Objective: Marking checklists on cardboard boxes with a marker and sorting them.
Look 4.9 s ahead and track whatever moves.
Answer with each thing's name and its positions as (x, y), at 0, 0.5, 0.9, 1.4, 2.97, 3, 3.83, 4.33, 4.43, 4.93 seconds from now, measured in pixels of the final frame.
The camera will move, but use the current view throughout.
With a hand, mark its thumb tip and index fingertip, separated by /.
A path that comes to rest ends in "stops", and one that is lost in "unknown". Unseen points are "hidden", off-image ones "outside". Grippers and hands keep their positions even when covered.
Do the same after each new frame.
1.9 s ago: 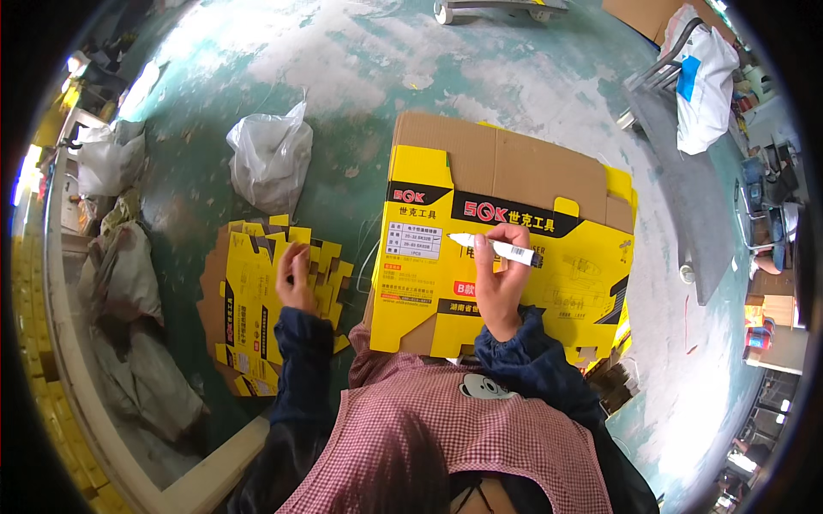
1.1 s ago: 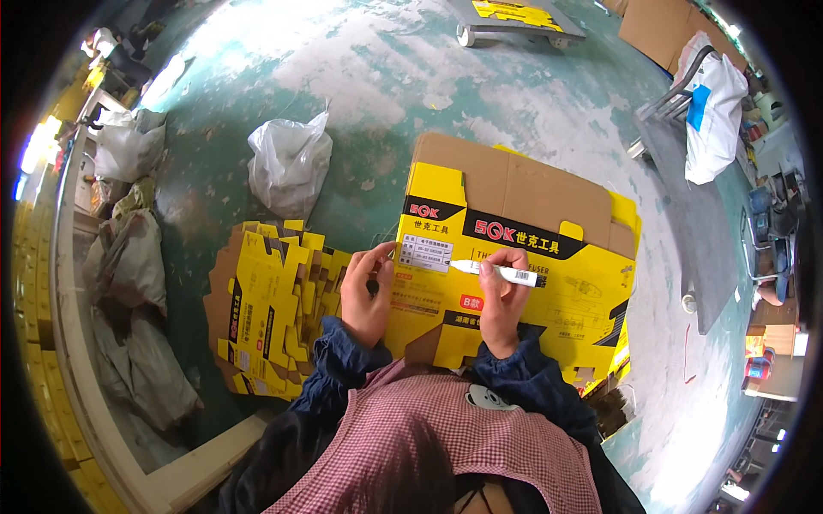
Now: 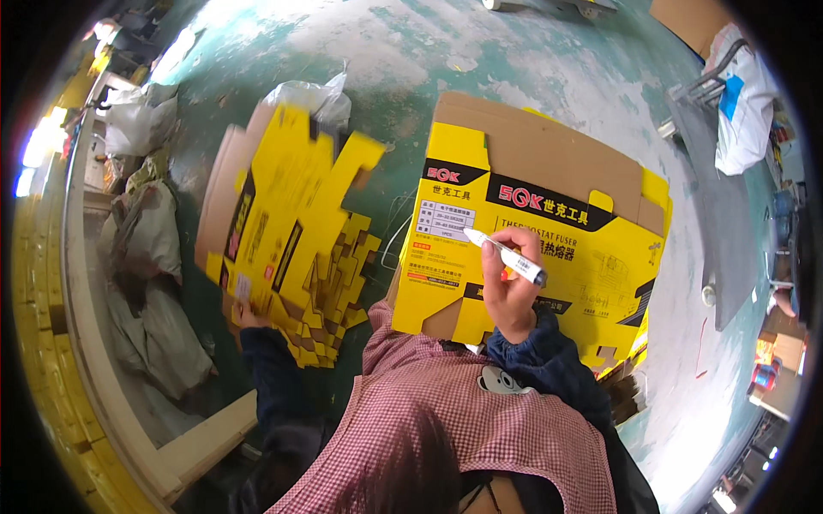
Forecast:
white marker pen: (507, 257) (506, 247) (522, 247) (542, 244) (521, 240) (522, 241) (519, 247) (538, 253) (608, 279) hidden
flat yellow cardboard box: (280, 216) (282, 274) (282, 274) (282, 274) hidden hidden hidden hidden hidden hidden
flat yellow cardboard box: (534, 229) (534, 229) (534, 229) (516, 229) (272, 282) (272, 282) hidden hidden hidden hidden
flat yellow cardboard box: hidden hidden hidden hidden (554, 237) (554, 237) (302, 182) (269, 272) (283, 266) (283, 266)
stack of flat yellow cardboard boxes: hidden hidden hidden hidden hidden hidden (536, 233) (536, 233) (536, 233) (553, 244)
left hand: (240, 297)/(238, 293) (333, 235)/(337, 227) (422, 224)/(418, 201) (423, 220)/(421, 197) (414, 215)/(416, 191) (415, 215)/(417, 191) (243, 284)/(237, 266) (252, 294)/(247, 288) (298, 250)/(297, 240) (411, 194)/(416, 171)
right hand: (485, 245)/(500, 239) (486, 235)/(499, 234) (504, 238)/(517, 233) (533, 236)/(540, 230) (506, 232)/(517, 231) (507, 232)/(518, 231) (504, 239)/(520, 230) (535, 248)/(547, 234) (596, 271)/(613, 249) (626, 323)/(619, 311)

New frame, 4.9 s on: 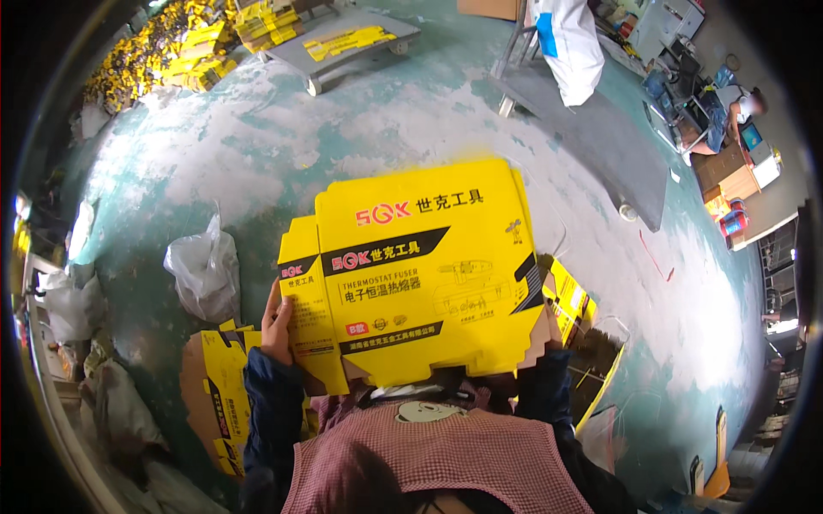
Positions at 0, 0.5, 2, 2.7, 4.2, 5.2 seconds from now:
white marker pen: hidden hidden (360, 238) (350, 264) (392, 286) (466, 309)
stack of flat yellow cardboard boxes: (414, 276) (587, 207) hidden hidden hidden hidden
flat yellow cardboard box: hidden hidden (387, 246) (368, 253) (366, 251) (350, 237)
left hand: (284, 298)/(283, 277) (384, 261)/(406, 241) (327, 313)/(319, 303) (305, 317)/(312, 323) (302, 317)/(308, 320) (290, 299)/(293, 294)
right hand: (549, 293)/(538, 287) (551, 212)/(543, 194) (355, 241)/(351, 243) (334, 269)/(342, 262) (383, 291)/(376, 275) (453, 309)/(471, 312)

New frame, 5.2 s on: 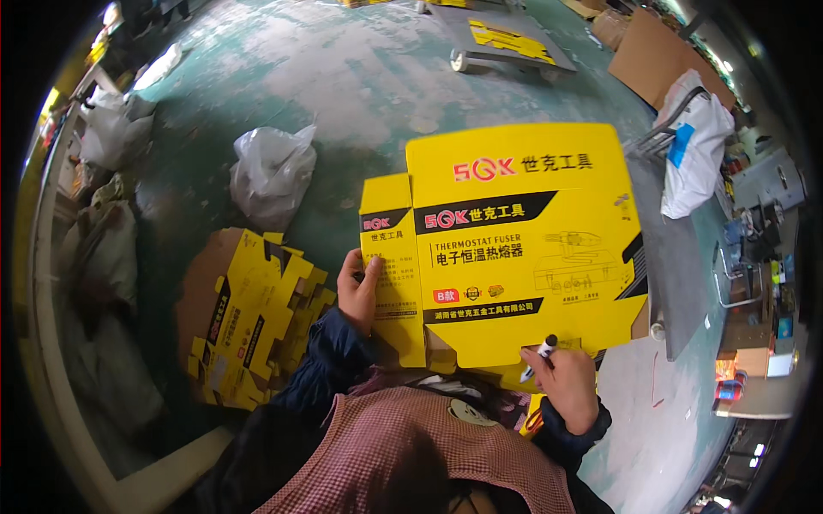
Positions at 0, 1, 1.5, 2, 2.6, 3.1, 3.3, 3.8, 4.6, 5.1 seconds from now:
white marker pen: (540, 356) (506, 271) (484, 274) (486, 277) (501, 292) (482, 280) (484, 278) (500, 276) (518, 299) (482, 285)
flat yellow cardboard box: (508, 251) (195, 322) (232, 328) (232, 328) (232, 328) (232, 328) (232, 328) (232, 328) hidden hidden
flat yellow cardboard box: hidden (516, 285) (516, 285) (517, 276) (272, 224) (243, 325) (243, 325) (243, 325) (243, 325) hidden
flat yellow cardboard box: hidden hidden hidden hidden (503, 281) (503, 281) (503, 281) (510, 279) (334, 208) (242, 316)
left hand: (377, 259)/(379, 254) (196, 362)/(200, 355) (305, 279)/(297, 262) (393, 283)/(391, 274) (216, 323)/(213, 311) (247, 325)/(236, 316) (331, 277)/(327, 259) (410, 281)/(419, 271) (239, 286)/(251, 270) (208, 338)/(204, 338)
right hand: (532, 352)/(540, 360) (494, 266)/(496, 264) (470, 270)/(479, 268) (476, 276)/(481, 274) (489, 286)/(499, 273) (470, 277)/(476, 272) (471, 273)/(478, 269) (491, 271)/(493, 267) (509, 295)/(517, 281) (468, 279)/(475, 275)

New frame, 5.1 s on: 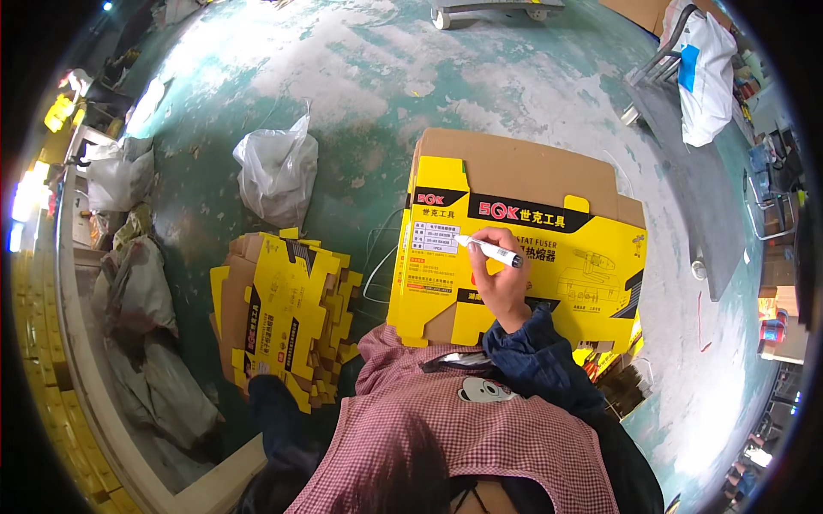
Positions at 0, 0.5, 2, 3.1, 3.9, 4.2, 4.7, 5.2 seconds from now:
white marker pen: (490, 251) (505, 245) (491, 258) (504, 263) (526, 260) (534, 264) (517, 270) (489, 257)
flat yellow cardboard box: (518, 244) (522, 251) (267, 311) (260, 336) (260, 336) (260, 336) hidden hidden
flat yellow cardboard box: hidden hidden (518, 248) (523, 247) (519, 247) (520, 237) (271, 243) (266, 328)
left hand: (249, 342)/(246, 342) (393, 259)/(390, 238) (243, 331)/(237, 320) (409, 253)/(407, 235) (409, 256)/(405, 223) (419, 258)/(413, 221) (234, 339)/(224, 316) (262, 329)/(250, 324)
right hand: (474, 247)/(481, 242) (488, 238)/(494, 235) (477, 252)/(485, 246) (492, 257)/(500, 250) (516, 254)/(519, 249) (526, 259)/(533, 250) (504, 264)/(514, 252) (471, 252)/(481, 249)

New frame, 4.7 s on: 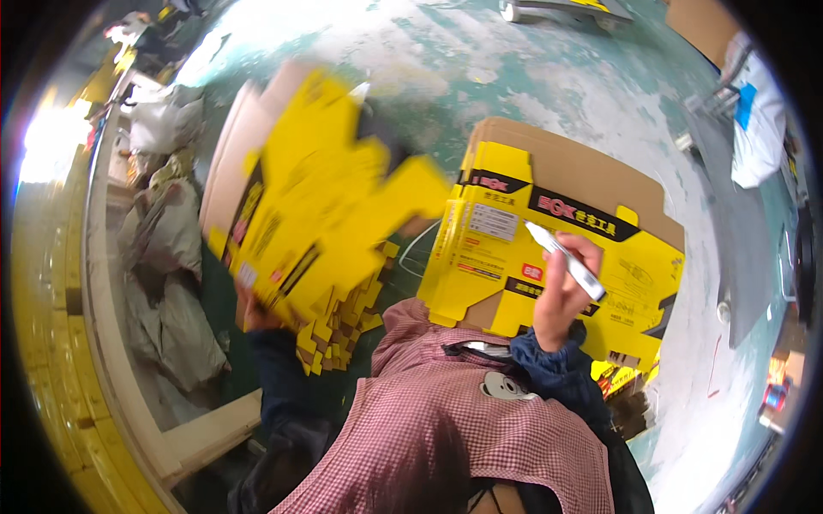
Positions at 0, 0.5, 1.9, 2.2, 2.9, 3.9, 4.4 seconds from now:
white marker pen: (566, 261) (536, 245) (554, 300) (539, 244) (537, 243) (545, 259) (527, 241)
flat yellow cardboard box: (309, 199) (288, 285) (288, 285) hidden hidden hidden hidden
flat yellow cardboard box: (559, 244) (559, 244) (487, 188) (282, 260) (283, 279) hidden hidden
flat yellow cardboard box: hidden hidden (563, 235) (563, 235) (563, 235) (341, 215) (296, 277)
left hand: (253, 290)/(246, 265) (283, 286)/(271, 279) (358, 222)/(355, 209) (237, 327)/(226, 322) (387, 231)/(382, 208) (271, 289)/(269, 274) (286, 287)/(275, 281)
right hand: (554, 253)/(566, 242) (519, 237)/(529, 236) (536, 291)/(554, 275) (532, 233)/(542, 228) (524, 234)/(533, 232) (529, 253)/(541, 242) (511, 235)/(521, 233)

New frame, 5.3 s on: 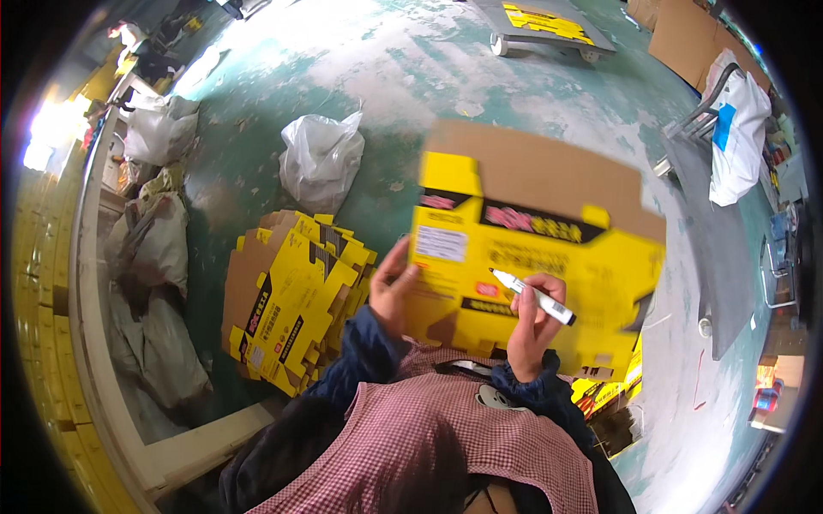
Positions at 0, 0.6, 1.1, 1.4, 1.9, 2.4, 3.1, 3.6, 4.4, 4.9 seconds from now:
white marker pen: (534, 297) (515, 272) (516, 271) (524, 277) (542, 295) (525, 276) (526, 276) (535, 278) (515, 273) (519, 275)
flat yellow cardboard box: (534, 247) (275, 303) (266, 328) (266, 328) (266, 328) hidden hidden hidden hidden hidden
flat yellow cardboard box: hidden (547, 270) (547, 270) (548, 269) (505, 251) (293, 280) (292, 304) (292, 304) hidden hidden
flat yellow cardboard box: hidden hidden hidden hidden hidden (541, 272) (541, 272) (542, 270) (284, 285) (291, 303)
left hand: (416, 267)/(412, 239) (236, 340)/(232, 338) (365, 251)/(361, 229) (438, 266)/(438, 247) (426, 263)/(425, 240) (241, 338)/(236, 331) (421, 249)/(424, 230) (441, 241)/(449, 231) (226, 336)/(232, 329) (401, 259)/(397, 235)
right hand: (524, 289)/(529, 281) (507, 266)/(516, 262) (503, 267)/(512, 263) (515, 271)/(522, 266) (534, 293)/(540, 277) (515, 272)/(522, 266) (516, 270)/(522, 267) (526, 273)/(531, 269) (503, 268)/(512, 266) (505, 269)/(513, 268)

